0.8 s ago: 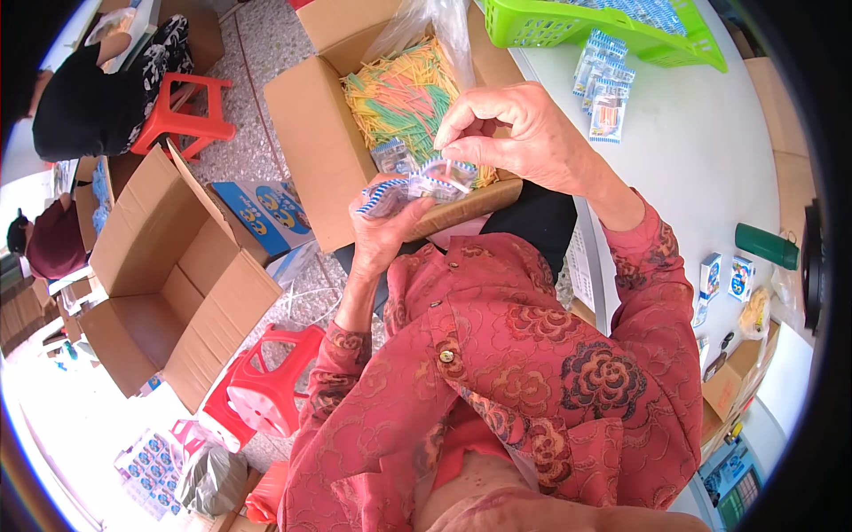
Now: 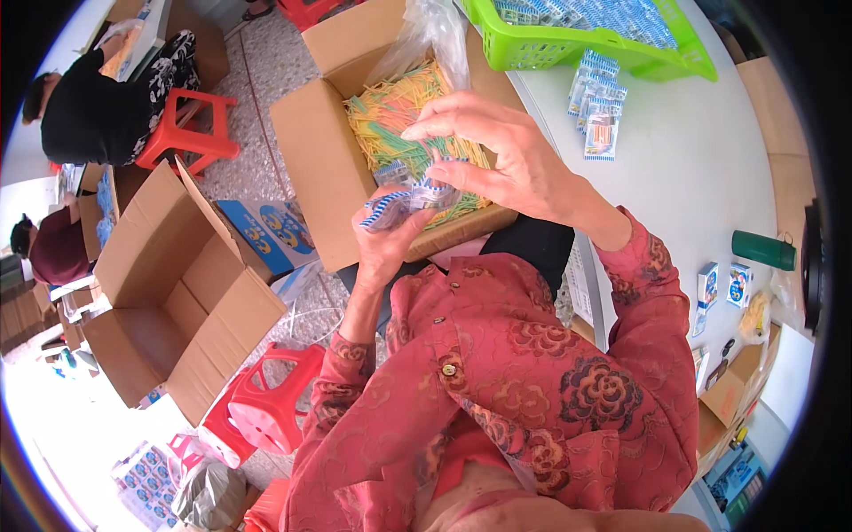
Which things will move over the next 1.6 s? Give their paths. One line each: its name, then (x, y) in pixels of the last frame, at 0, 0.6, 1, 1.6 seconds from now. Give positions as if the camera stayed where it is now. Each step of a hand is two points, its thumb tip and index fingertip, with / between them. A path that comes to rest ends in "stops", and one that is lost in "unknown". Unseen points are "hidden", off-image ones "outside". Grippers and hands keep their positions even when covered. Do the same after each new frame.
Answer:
stack of blue-striped clear packets: (387, 210) (378, 198) (412, 191) (431, 185)
blue-striped clear packet: (435, 194) (429, 175) (572, 144) (612, 135)
left hand: (429, 213)/(414, 198) (425, 201)/(409, 177) (430, 189)/(426, 173) (456, 191)/(449, 176)
right hand: (441, 165)/(422, 136) (461, 176)/(453, 168) (588, 148)/(586, 145) (595, 138)/(601, 124)

